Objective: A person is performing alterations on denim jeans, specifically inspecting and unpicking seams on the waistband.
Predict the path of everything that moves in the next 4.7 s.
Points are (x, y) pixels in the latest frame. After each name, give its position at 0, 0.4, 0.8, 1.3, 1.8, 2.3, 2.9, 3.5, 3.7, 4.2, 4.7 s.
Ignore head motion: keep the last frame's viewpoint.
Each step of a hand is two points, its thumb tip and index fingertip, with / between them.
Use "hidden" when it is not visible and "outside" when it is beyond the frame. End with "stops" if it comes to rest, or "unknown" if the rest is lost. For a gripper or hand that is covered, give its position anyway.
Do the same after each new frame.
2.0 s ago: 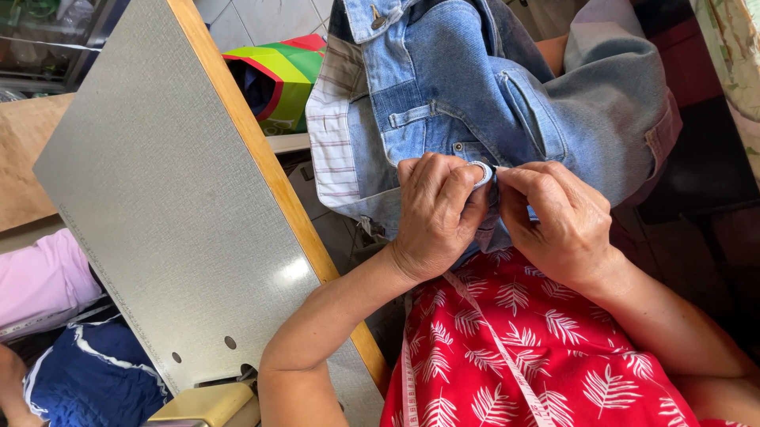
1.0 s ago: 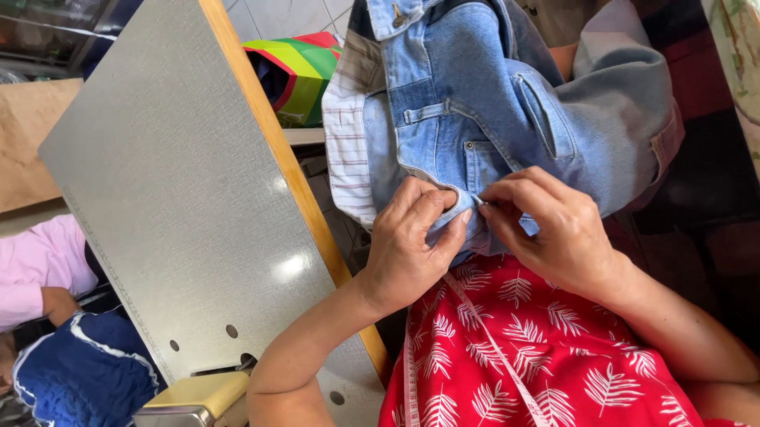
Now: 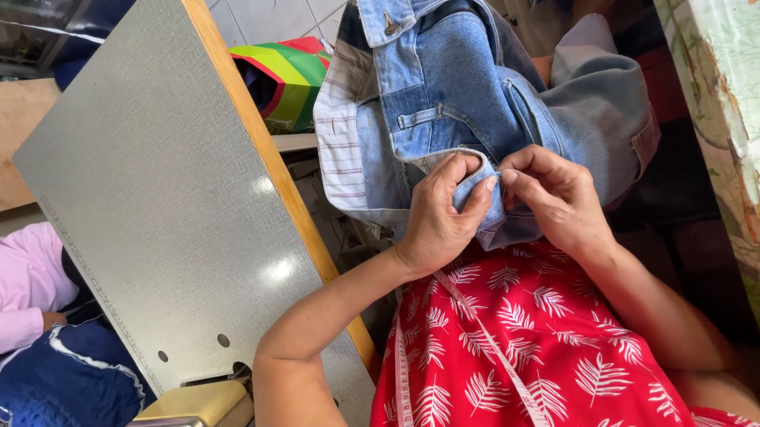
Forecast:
left hand: (490, 176)/(484, 176) (503, 147)/(495, 149) (494, 164)/(482, 169) (501, 175)/(490, 185) (501, 174)/(493, 182) (504, 174)/(499, 177) (489, 185)/(486, 181) (479, 186)/(478, 194) (483, 185)/(482, 190) (487, 187)/(482, 185) (490, 191)/(497, 175)
right hand: (506, 173)/(497, 181) (522, 149)/(519, 143) (532, 170)/(533, 167) (530, 182)/(532, 179) (525, 180)/(526, 182) (529, 183)/(512, 173) (541, 187)/(530, 189) (497, 192)/(495, 189) (504, 188)/(499, 192) (507, 185)/(509, 180) (514, 186)/(512, 184)

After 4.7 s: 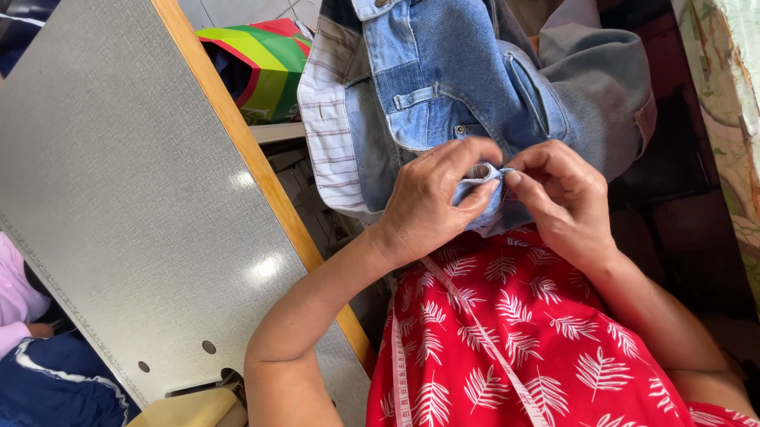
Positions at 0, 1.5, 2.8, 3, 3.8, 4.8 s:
light blue denim jeans: (470, 97) (473, 95) (472, 97) (474, 96) (478, 95) (490, 114)
small razor blade: hidden (505, 171) (491, 163) (494, 161) (533, 179) outside
left hand: (490, 178)/(498, 161) (489, 175)/(495, 174) (475, 173)/(484, 183) (482, 179)/(486, 180) (487, 183)/(487, 182) (471, 184)/(453, 137)
right hand: (512, 171)/(510, 170) (521, 170)/(513, 175) (502, 179)/(500, 177) (502, 178)/(501, 179) (545, 185)/(547, 177) outside

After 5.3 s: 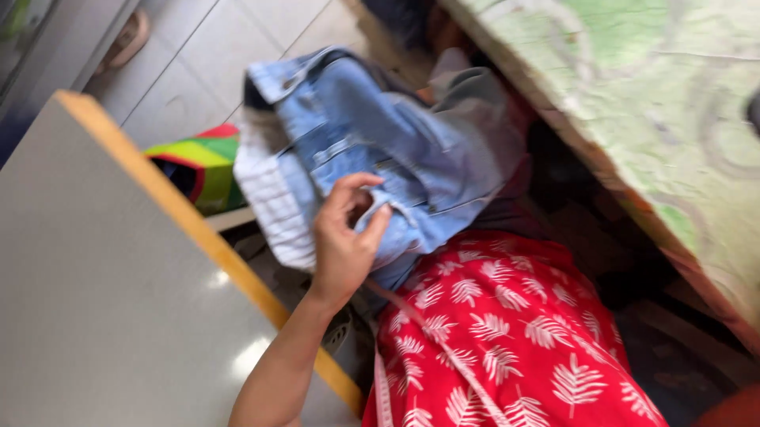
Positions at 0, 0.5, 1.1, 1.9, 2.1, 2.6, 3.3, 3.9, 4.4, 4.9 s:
light blue denim jeans: (380, 160) (363, 157) (356, 146) (361, 133) stops
red-handled thread snips: hidden hidden (395, 185) (410, 208) (403, 206) (398, 199) (400, 197) (418, 184) (425, 177) (404, 206)
left hand: (385, 208)/(379, 181) (379, 211)/(373, 199) (372, 202)/(369, 190) (377, 191)/(369, 181) (377, 193)/(369, 184) (381, 195)/(373, 187) (384, 200)/(382, 190) (384, 198)/(374, 191) (383, 197)/(373, 193) (388, 204)/(379, 202)

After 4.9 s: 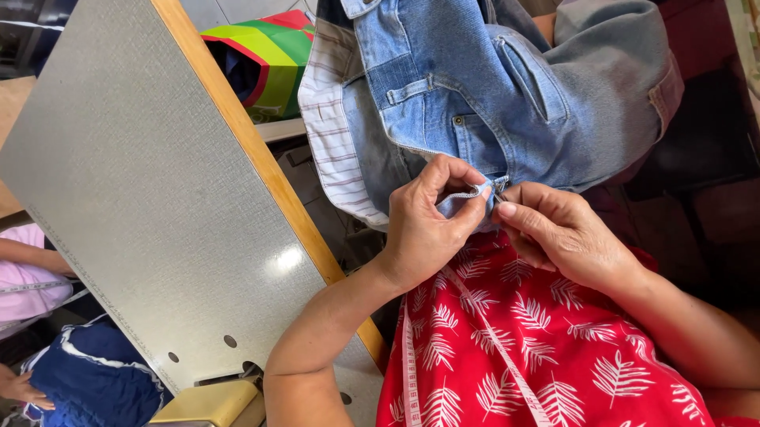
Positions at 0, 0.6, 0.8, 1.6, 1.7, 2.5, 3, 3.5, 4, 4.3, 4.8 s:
light blue denim jeans: (475, 95) (475, 94) (476, 96) (473, 96) (472, 98) (470, 99) (469, 101) (468, 99) (462, 106) (460, 106) (449, 122)
red-handled thread snips: (503, 199) (508, 207) (535, 188) (501, 205) (497, 200) (490, 195) (513, 184) (537, 172) (566, 155) (562, 159) (539, 194)
left hand: (485, 191)/(476, 187) (479, 188)/(470, 184) (480, 191)/(484, 182) (473, 187)/(473, 184) (474, 188)/(472, 185) (473, 192)/(466, 181) (473, 199)/(471, 192) (467, 195)/(464, 172) (424, 177)/(416, 142) (402, 222)/(389, 211) (387, 265)/(374, 264)
right hand: (503, 207)/(510, 230) (512, 214)/(512, 222) (502, 203)/(507, 181) (497, 217)/(504, 234) (495, 212)/(513, 239) (492, 204)/(490, 229) (492, 199)/(496, 226) (491, 195)/(497, 159) (519, 160)/(522, 156) (524, 164)/(526, 159) (493, 209)/(491, 194)

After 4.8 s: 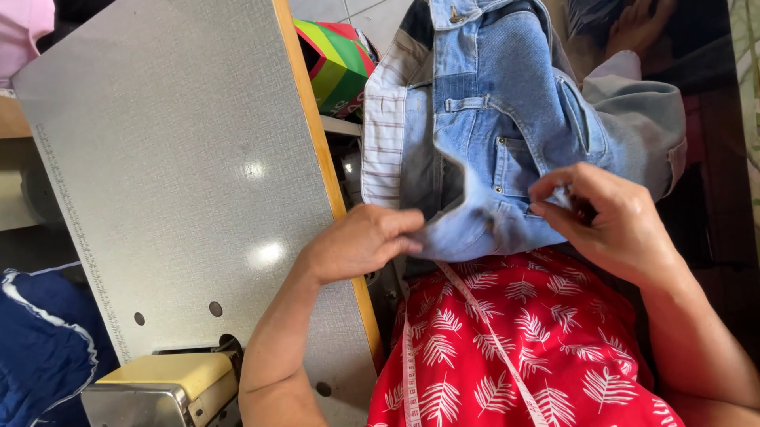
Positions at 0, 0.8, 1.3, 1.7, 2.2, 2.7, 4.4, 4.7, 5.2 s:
light blue denim jeans: (513, 128) (561, 121) (495, 180) (503, 149) (503, 134) (490, 168) (524, 173) (516, 166) (508, 118)
red-handled thread snips: (579, 204) outside outside (466, 186) (439, 177) (486, 185) outside outside hidden
left hand: (418, 250)/(408, 245) (420, 140)/(407, 150) (396, 211)/(405, 180) (393, 92)/(391, 91) (403, 110)/(386, 105) (443, 143)/(427, 135) (444, 138)/(431, 135) (440, 139)/(427, 134) (460, 131)/(447, 126)
right hand: (533, 213)/(536, 197) outside outside (429, 116)/(425, 82) (437, 98)/(419, 87) (457, 125)/(443, 128) unknown

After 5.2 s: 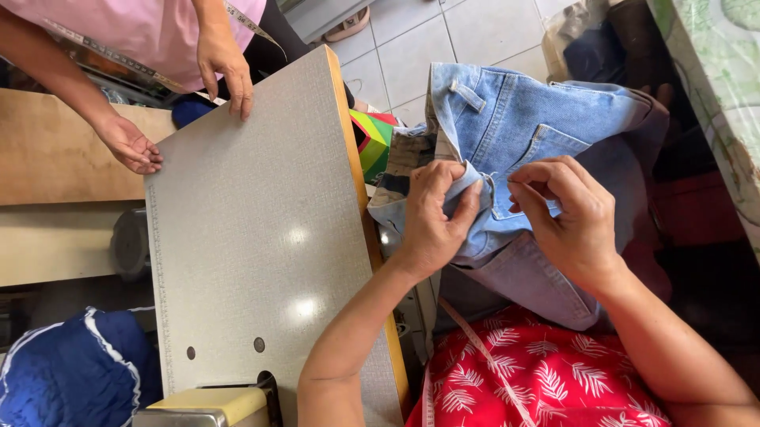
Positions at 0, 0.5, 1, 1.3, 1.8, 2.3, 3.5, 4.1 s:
light blue denim jeans: (517, 178) (533, 158) stops
small razor blade: hidden (501, 186) (500, 190) (499, 190) (496, 189) (498, 194) (490, 176) (494, 172)
left hand: (478, 188)/(468, 184) (491, 194)/(479, 197) (490, 198)/(479, 200) (490, 198)/(480, 201) (492, 197)/(481, 203) (490, 197)/(480, 201) (479, 199)/(476, 196) (481, 198)/(476, 192)
right hand: (515, 185)/(517, 187) (512, 186)/(509, 185) (514, 190)/(508, 192) (515, 190)/(508, 193) (513, 190)/(499, 195) (518, 196)/(512, 193) (491, 189)/(492, 193) (493, 186)/(492, 185)

